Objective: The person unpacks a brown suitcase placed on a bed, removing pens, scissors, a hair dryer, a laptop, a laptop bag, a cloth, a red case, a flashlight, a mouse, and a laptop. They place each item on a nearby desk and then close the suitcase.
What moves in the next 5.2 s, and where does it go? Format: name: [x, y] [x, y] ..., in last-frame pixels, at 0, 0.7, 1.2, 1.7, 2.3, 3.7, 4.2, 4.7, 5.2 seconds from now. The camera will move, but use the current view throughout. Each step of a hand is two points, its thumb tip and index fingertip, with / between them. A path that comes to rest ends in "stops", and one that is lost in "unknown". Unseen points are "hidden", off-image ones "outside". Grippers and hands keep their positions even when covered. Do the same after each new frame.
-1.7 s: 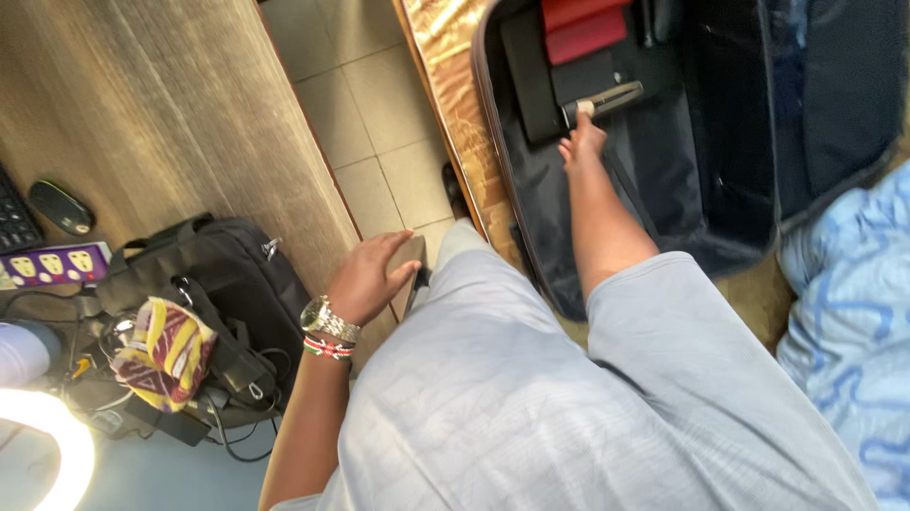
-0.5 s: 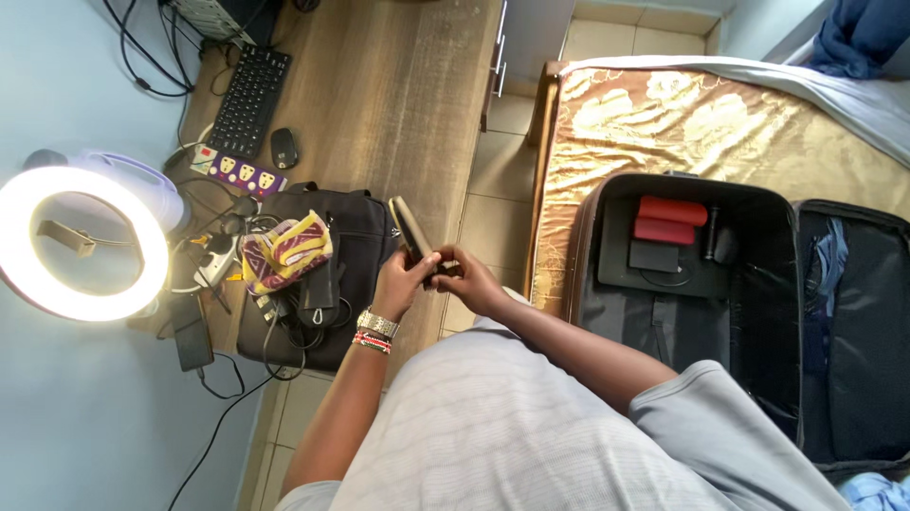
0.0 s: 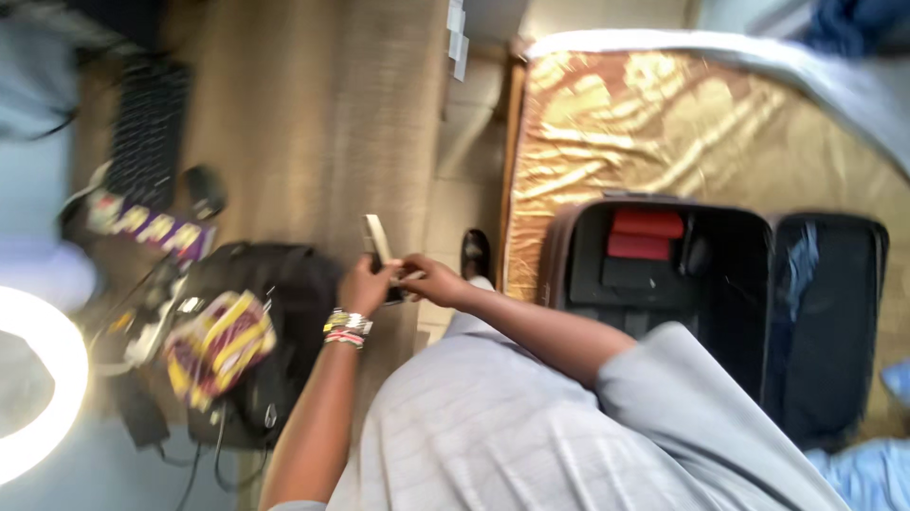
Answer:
silver and black hair clipper: [380, 251] [334, 212] [324, 219] stops
black external drive with cable: [630, 274] [630, 274] [630, 274] [629, 278] [668, 279] [372, 224] stops
left hand: [398, 262]/[377, 267] [352, 226]/[324, 218] [489, 270]/[492, 260] [496, 270]/[498, 259] [499, 266]/[498, 250] [362, 252]/[336, 224] [436, 261]/[439, 255] [489, 275]/[488, 272] [502, 260]/[502, 254]
right hand: [404, 285]/[401, 267] [572, 197]/[565, 193] [618, 275]/[610, 293] [628, 270]/[615, 280] [671, 278]/[672, 278] [388, 235]/[393, 212] [466, 240]/[455, 237] [625, 254]/[619, 254] [640, 247]/[629, 248]

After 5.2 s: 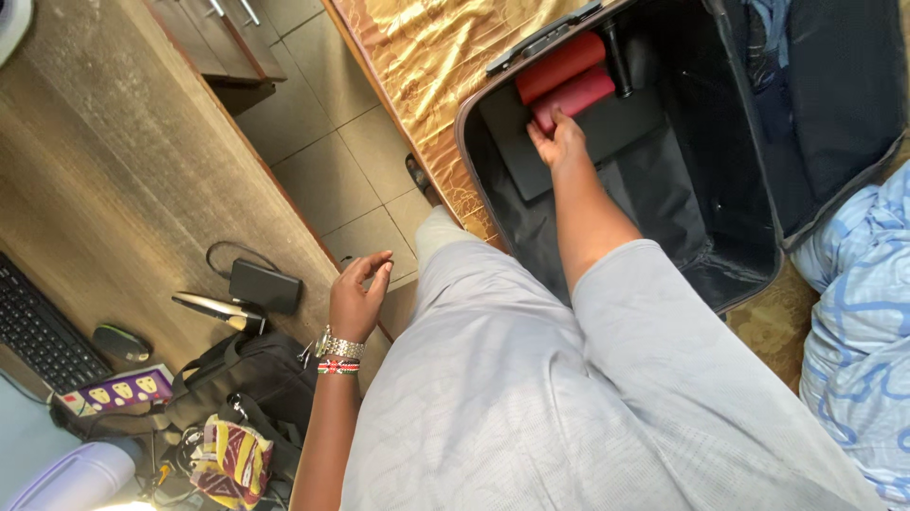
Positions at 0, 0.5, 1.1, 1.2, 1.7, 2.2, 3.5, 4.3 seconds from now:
flat dark red power bank: [573, 98] [400, 227] [376, 284] [374, 288] [361, 277] [239, 333] [174, 328] [173, 325]
orange-red cylindrical speaker: [560, 67] [560, 67] [564, 64] [561, 67] [620, 71] [249, 200] [165, 273] [165, 273]
left hand: [388, 266]/[387, 255] [416, 239]/[401, 199] [380, 274]/[386, 264] [385, 275]/[389, 264] [361, 274]/[355, 258] [235, 337]/[235, 324] [168, 319]/[133, 334] [374, 297]/[367, 319]
right hand: [557, 97]/[549, 100] [440, 249]/[417, 228] [539, 68]/[528, 65] [534, 57]/[520, 52] [588, 67]/[586, 44] [297, 208]/[289, 184] [270, 250]/[269, 240] [464, 185]/[455, 186]

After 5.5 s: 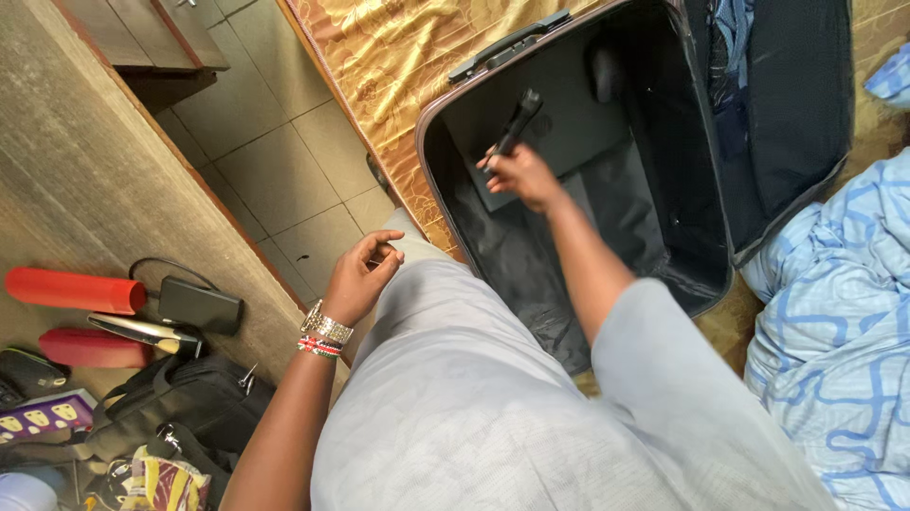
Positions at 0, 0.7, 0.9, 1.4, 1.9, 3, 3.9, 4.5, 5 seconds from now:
black flashlight: [512, 132] [344, 274] [342, 289] [358, 283] [343, 277] [128, 228] [115, 241] stops
dark grey computer mouse: [604, 74] [604, 74] [606, 66] [588, 61] [534, 125] [134, 192] stops
black HP laptop: [543, 122] [543, 122] [543, 122] [543, 122] [543, 122] [543, 122] [543, 122] [557, 119] [576, 149]
left hand: [402, 256]/[400, 235] [364, 256]/[368, 264] [362, 274]/[361, 279] [372, 298]/[367, 282] [354, 300]/[347, 284] [147, 222]/[140, 228] [320, 308]/[327, 304] [353, 290]/[361, 285] [318, 336]/[329, 323]
right hand: [492, 162]/[491, 156] [580, 91]/[613, 68] [587, 86]/[634, 58] [575, 51]/[600, 50] [527, 135]/[517, 125] [172, 212]/[150, 160] [501, 140]/[508, 139] [532, 167]/[520, 164] [579, 194]/[562, 194]

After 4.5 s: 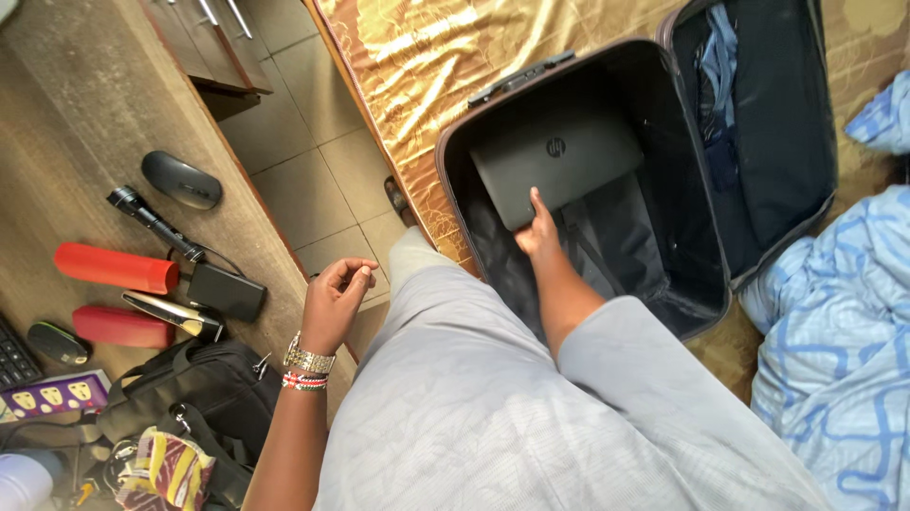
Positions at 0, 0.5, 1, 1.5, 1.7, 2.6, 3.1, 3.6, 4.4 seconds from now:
dark grey computer mouse: [182, 179] [182, 179] [182, 179] [182, 179] [182, 179] [182, 179] [183, 174] [192, 206] [198, 205]
black HP laptop: [556, 148] [568, 173] [449, 167] [110, 256] [22, 223] [4, 127] [27, 115] [21, 127] [6, 130]
left hand: [367, 271]/[374, 269] [331, 313]/[342, 303] [311, 333]/[330, 305] [173, 321]/[183, 287] [90, 272]/[110, 246] [112, 156]/[125, 151] [204, 184]/[147, 159] [154, 176]/[105, 194] [74, 163]/[97, 189]
right hand: [533, 187]/[522, 186] [573, 205]/[558, 205] [511, 227]/[491, 234] [192, 204]/[192, 201] [86, 163]/[86, 149] [82, 64]/[114, 73] [82, 53]/[108, 52] [84, 76]/[148, 73] [115, 74]/[187, 82]

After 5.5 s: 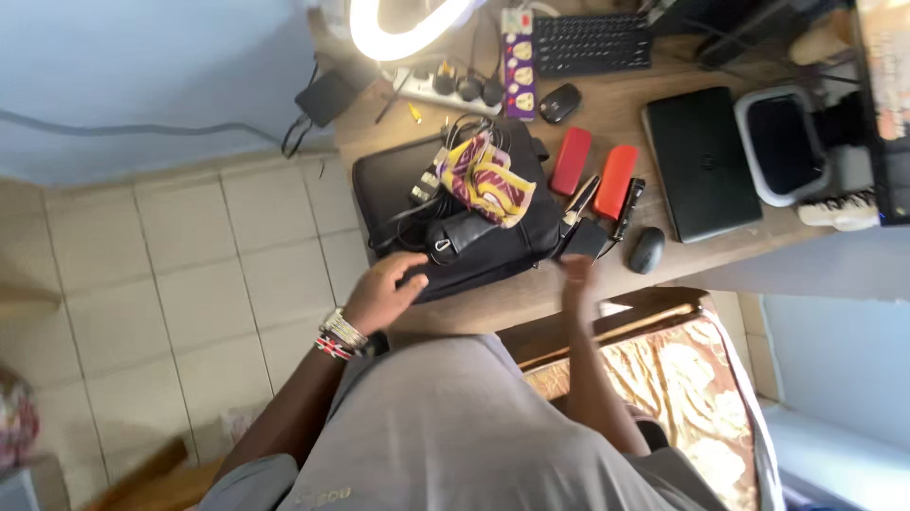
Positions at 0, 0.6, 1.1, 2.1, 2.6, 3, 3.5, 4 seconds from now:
brown suitcase: [640, 433] [640, 433] [640, 433] [640, 433] [640, 433] [640, 433] [640, 433] [555, 488]
left hand: [426, 278]/[426, 257] [424, 283]/[436, 254] [396, 280]/[425, 259] [420, 470]/[446, 448] outside outside outside outside
right hand: [561, 254]/[572, 250] [450, 292]/[453, 269] [434, 360]/[443, 349] outside outside outside outside outside

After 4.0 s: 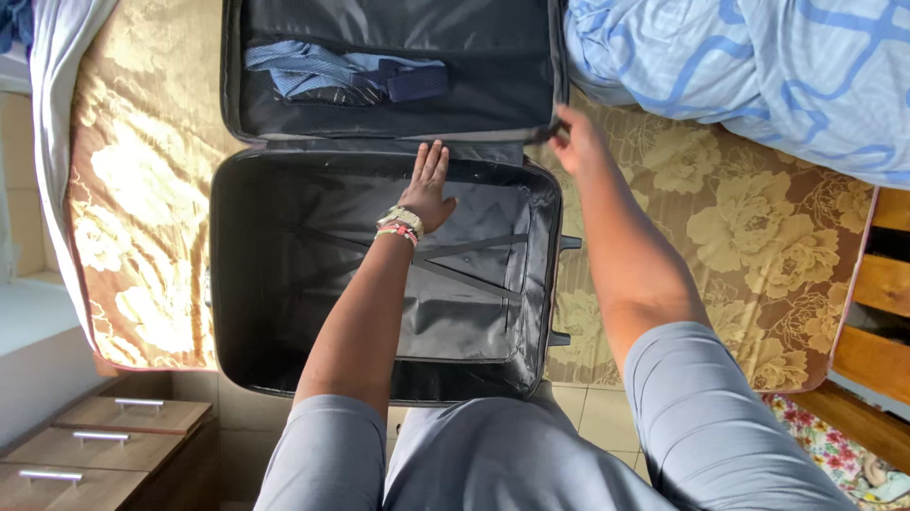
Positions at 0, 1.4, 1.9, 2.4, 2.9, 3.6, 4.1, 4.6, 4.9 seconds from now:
brown suitcase: [387, 270] [352, 268] [394, 285] [406, 280] [391, 273] [380, 277] [357, 266] [332, 272] [319, 263]
left hand: [454, 203]/[444, 148] [186, 392]/[223, 360] [376, 401]/[384, 402] [299, 400]/[302, 387] [203, 324]/[225, 317] [225, 352]/[242, 342] [207, 342]/[219, 333] [186, 339]/[187, 330] [180, 380]/[163, 371]
right hand: [559, 108]/[558, 112] [564, 254]/[565, 225] [572, 327]/[550, 326] [572, 328]/[558, 316] [550, 319]/[569, 305] [295, 131]/[308, 132] [291, 127]/[293, 124] [189, 222]/[192, 226] [190, 363]/[192, 357]

